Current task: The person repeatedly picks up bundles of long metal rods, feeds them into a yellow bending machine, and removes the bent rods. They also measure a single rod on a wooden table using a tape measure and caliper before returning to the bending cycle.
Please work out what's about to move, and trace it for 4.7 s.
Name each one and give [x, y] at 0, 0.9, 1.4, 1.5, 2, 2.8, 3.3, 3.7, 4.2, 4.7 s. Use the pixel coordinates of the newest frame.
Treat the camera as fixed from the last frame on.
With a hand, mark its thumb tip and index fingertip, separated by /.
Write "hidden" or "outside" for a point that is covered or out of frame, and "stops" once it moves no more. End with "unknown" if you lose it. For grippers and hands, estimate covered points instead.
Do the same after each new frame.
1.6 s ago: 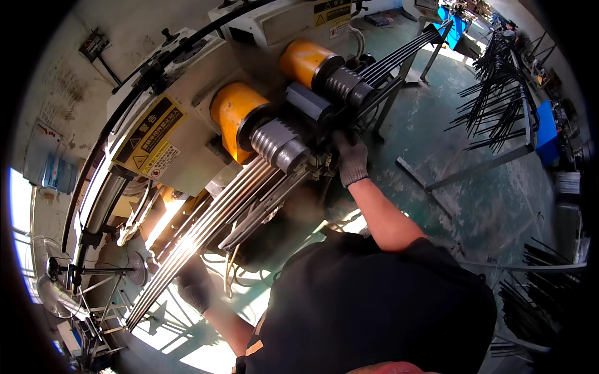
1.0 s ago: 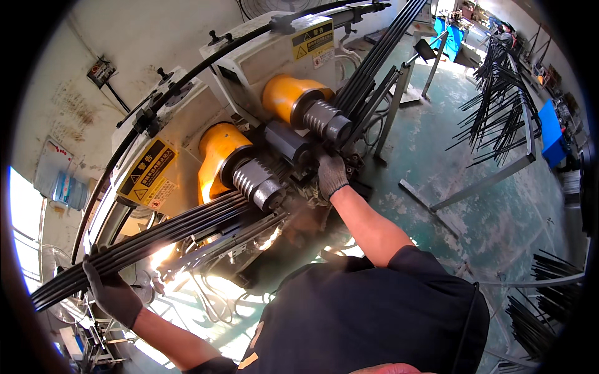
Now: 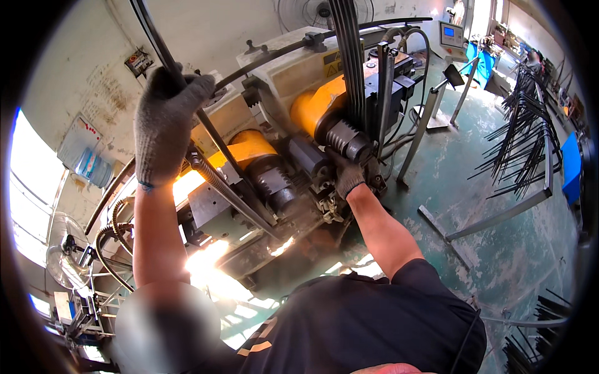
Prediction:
bundle of black metal rods: [316, 185] [317, 190] [320, 185] [317, 186] [324, 179] [321, 186] [364, 220] [513, 233] [555, 199] [557, 163]
left hand: [205, 76]/[197, 77] [200, 48]/[197, 47] [214, 41]/[206, 43] [203, 53]/[197, 52] [193, 77]/[176, 70] [186, 85]/[166, 76] [148, 219]/[127, 180] [324, 301]/[321, 287] [456, 273]/[453, 266] [446, 281]/[441, 280]
right hand: [330, 151]/[332, 146] [326, 150]/[328, 147] [329, 149]/[331, 147] [328, 151]/[329, 149] [335, 157]/[330, 154] [327, 167]/[324, 157] [364, 195]/[366, 181] [506, 218]/[501, 222] [557, 184]/[560, 182] [551, 166]/[552, 156]

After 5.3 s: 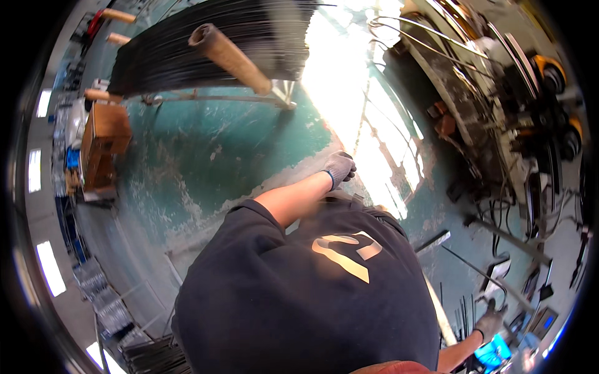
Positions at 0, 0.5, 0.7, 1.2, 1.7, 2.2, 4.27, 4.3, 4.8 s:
single U-shaped metal rod: [501, 304] [309, 136] [240, 128] [134, 126] [94, 134] [96, 137] [96, 128] stops
left hand: [354, 165]/[355, 163] [268, 154]/[268, 152] [248, 167]/[249, 166] [170, 162]/[172, 162] [114, 146]/[117, 141] [96, 157]/[96, 157] [96, 135]/[96, 135] stops
right hand: [494, 303]/[506, 305] [302, 137]/[299, 131] [217, 126]/[220, 129] [118, 135]/[122, 136] [72, 136]/[74, 141] [86, 120]/[88, 121] [94, 121]/[94, 121] stops

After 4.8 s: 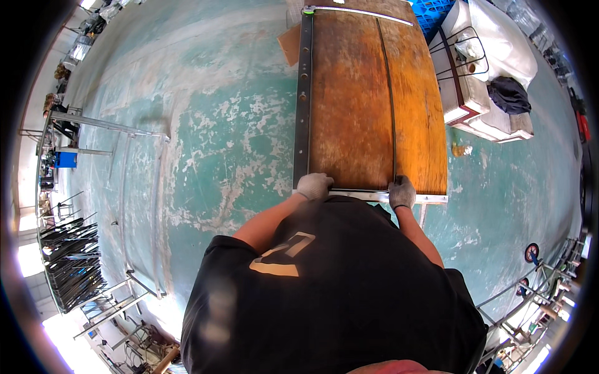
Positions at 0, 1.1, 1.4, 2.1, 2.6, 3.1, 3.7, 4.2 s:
single U-shaped metal rod: [354, 190] [354, 190] [355, 190] [351, 190] [358, 190] [361, 168] [352, 197] [350, 189]
left hand: [329, 191]/[328, 188] [328, 191]/[327, 189] [328, 191]/[328, 188] [328, 192]/[328, 188] [345, 174]/[343, 170] [370, 131]/[377, 119] [312, 163]/[310, 155] [329, 183]/[332, 178]
right hand: [393, 183]/[398, 178] [393, 185]/[398, 182] [392, 185]/[397, 182] [368, 195]/[372, 191] [395, 180]/[400, 177] [358, 161]/[356, 163] [398, 165]/[398, 167] [363, 190]/[363, 188]

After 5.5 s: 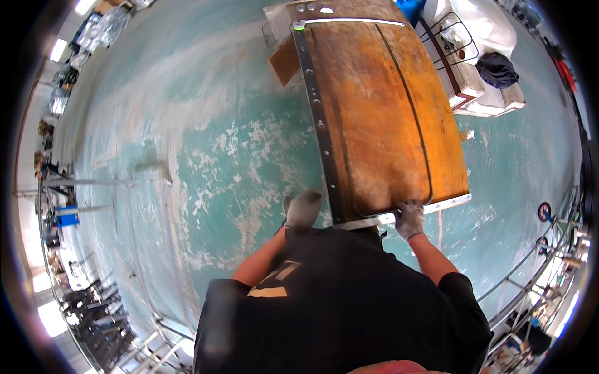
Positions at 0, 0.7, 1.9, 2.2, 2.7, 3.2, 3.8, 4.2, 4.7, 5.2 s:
single U-shaped metal rod: [393, 211] [389, 207] [405, 179] [405, 179] [405, 179] [405, 179] [405, 179] [407, 173] [323, 190] [216, 256]
green tape measure: [299, 26] [299, 26] [303, 22] [299, 22] [284, 34] [282, 38] [285, 32] [303, 13] [303, 15] [293, 13]
left hand: [317, 202]/[318, 196] [269, 91]/[267, 84] [306, 26]/[305, 24] [303, 24]/[301, 24] [291, 37]/[289, 38] [289, 43]/[288, 46] [291, 37]/[290, 41] [307, 21]/[306, 23] [312, 28]/[312, 22] [307, 78]/[313, 76]
right hand: [396, 212]/[398, 209] [365, 195]/[375, 191] [377, 55]/[398, 56] [377, 55]/[397, 56] [376, 55]/[397, 56] [377, 58]/[399, 58] [378, 58]/[399, 58] [394, 65]/[400, 68] [404, 3]/outside [123, 341]/[140, 362]

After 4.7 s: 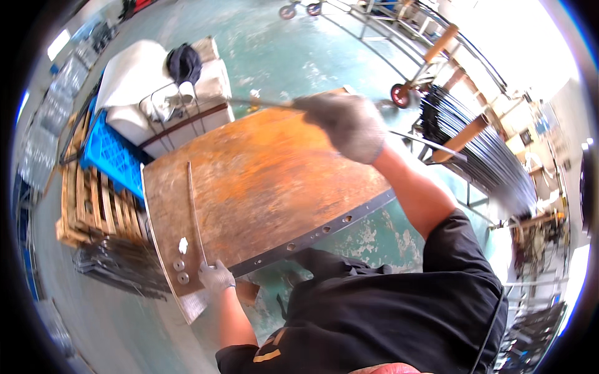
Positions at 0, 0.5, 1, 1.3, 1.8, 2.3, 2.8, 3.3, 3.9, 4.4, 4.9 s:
single U-shaped metal rod: [459, 173] [462, 257] [471, 272] [484, 269] [507, 268] [529, 260] [541, 252] [548, 265] [554, 291] [553, 295] hidden
green tape measure: [208, 274] [231, 282] hidden hidden hidden hidden hidden hidden hidden hidden hidden
left hand: [216, 263]/[205, 265] [313, 244]/[306, 241] [474, 229]/[471, 230] [499, 227]/[496, 230] [533, 244]/[531, 243] [544, 245]/[543, 245] [542, 249]/[543, 250] [545, 247]/[545, 247] [540, 246]/[539, 246] [543, 254]/[541, 254] [538, 242]/[537, 242]
right hand: [313, 117]/[299, 105] [549, 216]/[550, 208] [552, 276]/[552, 269] [546, 273]/[546, 271] [515, 286]/[514, 287] [524, 273]/[523, 273] [540, 255]/[538, 255] [546, 269]/[544, 270] [552, 296]/[551, 298] [549, 289]/[550, 292] [546, 240]/[547, 238]

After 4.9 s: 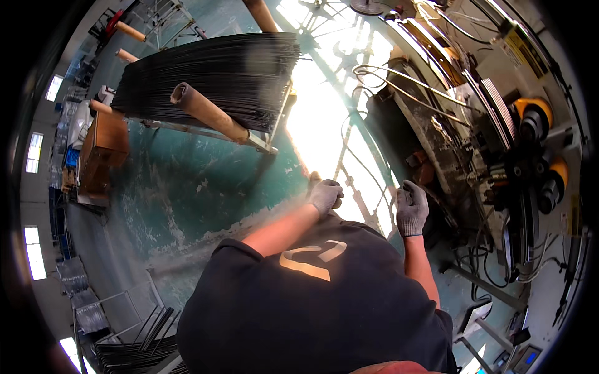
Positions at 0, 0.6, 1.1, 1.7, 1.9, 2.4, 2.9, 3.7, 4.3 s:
bundle of black metal rods: hidden hidden hidden hidden [212, 54] [226, 64] [260, 100] [439, 116] [477, 97]
left hand: [342, 189]/[342, 186] [250, 122]/[250, 123] [247, 123]/[248, 126] [245, 90]/[247, 92] [242, 93]/[243, 94] [247, 86]/[251, 87] [250, 85]/[253, 87] [414, 39]/[425, 40] [415, 13]/[420, 20]
right hand: [403, 192]/[409, 184] [295, 77]/[298, 58] [269, 53]/[276, 43] [270, 47]/[274, 48] [263, 50]/[270, 52] [288, 78]/[301, 77] [377, 180]/[385, 180] [470, 230]/[472, 225] [524, 199]/[523, 198]

